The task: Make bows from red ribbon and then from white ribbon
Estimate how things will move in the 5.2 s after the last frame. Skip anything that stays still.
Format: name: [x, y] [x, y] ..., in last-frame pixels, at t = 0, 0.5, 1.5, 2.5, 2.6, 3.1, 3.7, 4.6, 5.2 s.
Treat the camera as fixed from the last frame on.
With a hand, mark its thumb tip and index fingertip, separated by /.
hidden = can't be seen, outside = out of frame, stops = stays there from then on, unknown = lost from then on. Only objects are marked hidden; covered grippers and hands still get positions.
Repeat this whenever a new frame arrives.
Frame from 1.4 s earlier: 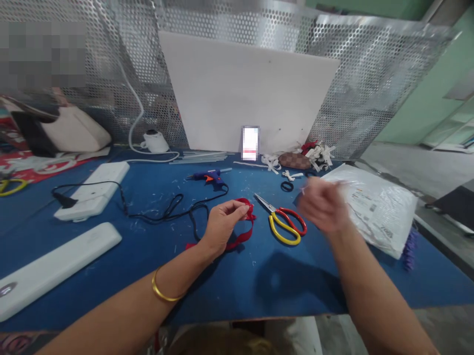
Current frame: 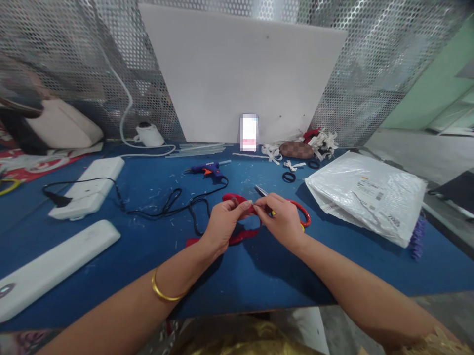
red ribbon: [246, 208] [246, 208] [246, 210] [243, 183] [242, 180] [235, 176] [233, 175] [240, 168] [239, 166]
left hand: [254, 201]/[252, 207] [255, 205]/[253, 208] [251, 200]/[250, 205] [214, 176]/[216, 177] [211, 175]/[215, 176] [200, 168]/[199, 168] [175, 163]/[175, 168] [235, 141]/[238, 153] [246, 152]/[248, 160]
right hand: [258, 207]/[256, 211] [262, 209]/[258, 214] [266, 194]/[273, 203] [274, 188]/[276, 194] [279, 181]/[280, 189] [281, 184]/[279, 182] [305, 180]/[305, 185] [277, 168]/[277, 171] [244, 167]/[248, 171]

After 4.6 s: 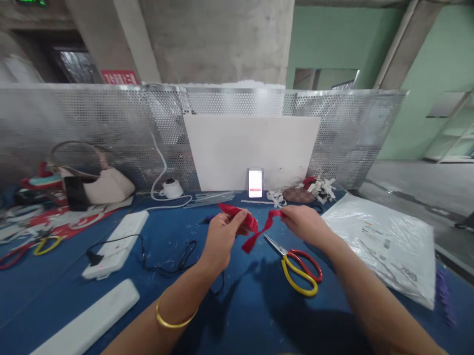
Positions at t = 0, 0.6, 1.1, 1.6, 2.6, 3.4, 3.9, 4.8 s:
red ribbon: [252, 226] [252, 225] [256, 226] [255, 229] [258, 228] [258, 228] [257, 224] [263, 217]
left hand: [249, 210]/[251, 216] [257, 215]/[258, 219] [260, 217]/[256, 216] [260, 220]/[256, 218] [260, 220]/[257, 217] [261, 219]/[257, 217] [257, 216]/[256, 217] unknown
right hand: [283, 221]/[283, 223] [255, 227]/[259, 228] [265, 222]/[262, 223] [268, 224]/[262, 225] [265, 228]/[265, 232] [273, 209]/[270, 218] [260, 223]/[265, 230] [278, 214]/[282, 224]

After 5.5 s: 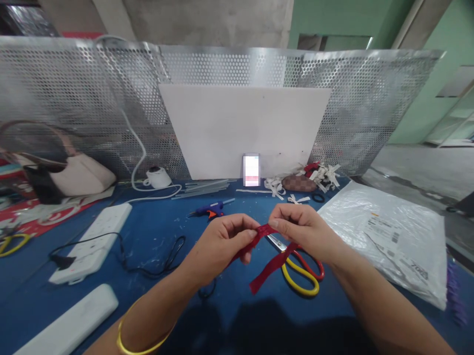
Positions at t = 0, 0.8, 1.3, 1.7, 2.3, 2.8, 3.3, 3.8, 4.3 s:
red ribbon: [264, 232] [264, 236] [260, 254] [264, 239] [264, 235] stops

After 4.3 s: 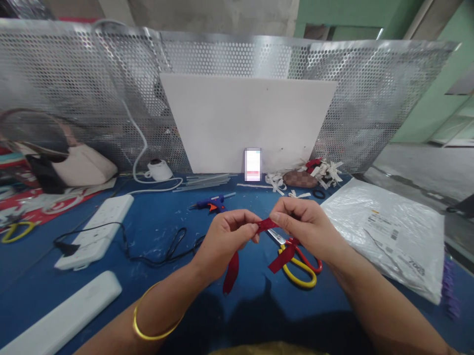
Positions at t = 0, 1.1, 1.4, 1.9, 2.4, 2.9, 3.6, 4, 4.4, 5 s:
red ribbon: [266, 225] [269, 218] [264, 225] [262, 238] [263, 228] [260, 224] [260, 235] [260, 234] [259, 230] [259, 223]
right hand: [271, 215]/[280, 228] [277, 204]/[270, 209] [278, 211]/[271, 210] [269, 222]/[267, 229] [276, 214]/[276, 223] [294, 197]/[303, 220] [266, 217]/[265, 222] [267, 217]/[265, 222] [268, 218]/[264, 222] [273, 211]/[269, 218]

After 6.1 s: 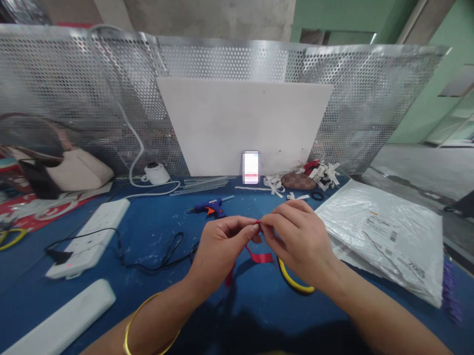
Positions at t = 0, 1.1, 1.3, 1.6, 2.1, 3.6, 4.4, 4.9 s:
red ribbon: [257, 237] [258, 238] [259, 229] [259, 230] [263, 233] [293, 197] [300, 191] [306, 185]
left hand: [260, 226]/[263, 226] [261, 230]/[265, 230] [261, 229]/[263, 229] [260, 228]/[262, 229] [260, 225]/[259, 236] [265, 211]/[259, 227] [256, 208]/[257, 222] [255, 205]/[251, 216]
right hand: [267, 223]/[262, 230] [267, 225]/[265, 231] [275, 216]/[274, 223] [284, 200]/[279, 209] [262, 220]/[268, 232] [329, 166]/[333, 183] [347, 158]/[354, 175] [365, 152]/[372, 167]

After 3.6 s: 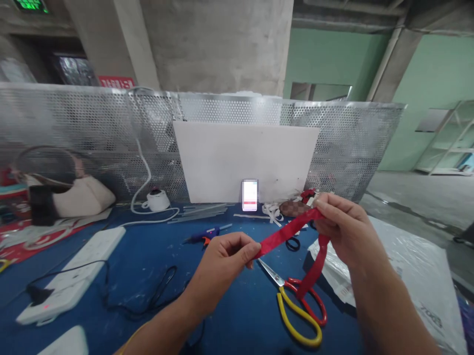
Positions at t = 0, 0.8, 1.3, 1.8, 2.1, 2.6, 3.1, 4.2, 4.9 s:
red ribbon: [287, 231] [294, 224] [300, 218] [295, 212] [294, 215] [263, 256] [264, 244] [267, 251] [259, 251]
left hand: [262, 244]/[256, 262] [254, 240]/[255, 256] [253, 238]/[249, 249] [239, 224]/[240, 228] [240, 228]/[245, 231] [261, 251]/[264, 261] [251, 237]/[248, 259] [262, 250]/[258, 263] [257, 248]/[255, 264]
right hand: [317, 202]/[323, 218] [332, 194]/[340, 209] [347, 189]/[355, 203] [349, 189]/[360, 206] [342, 192]/[347, 210] [263, 243]/[271, 258] [274, 236]/[284, 250] [269, 239]/[268, 243] [268, 257]/[265, 254]

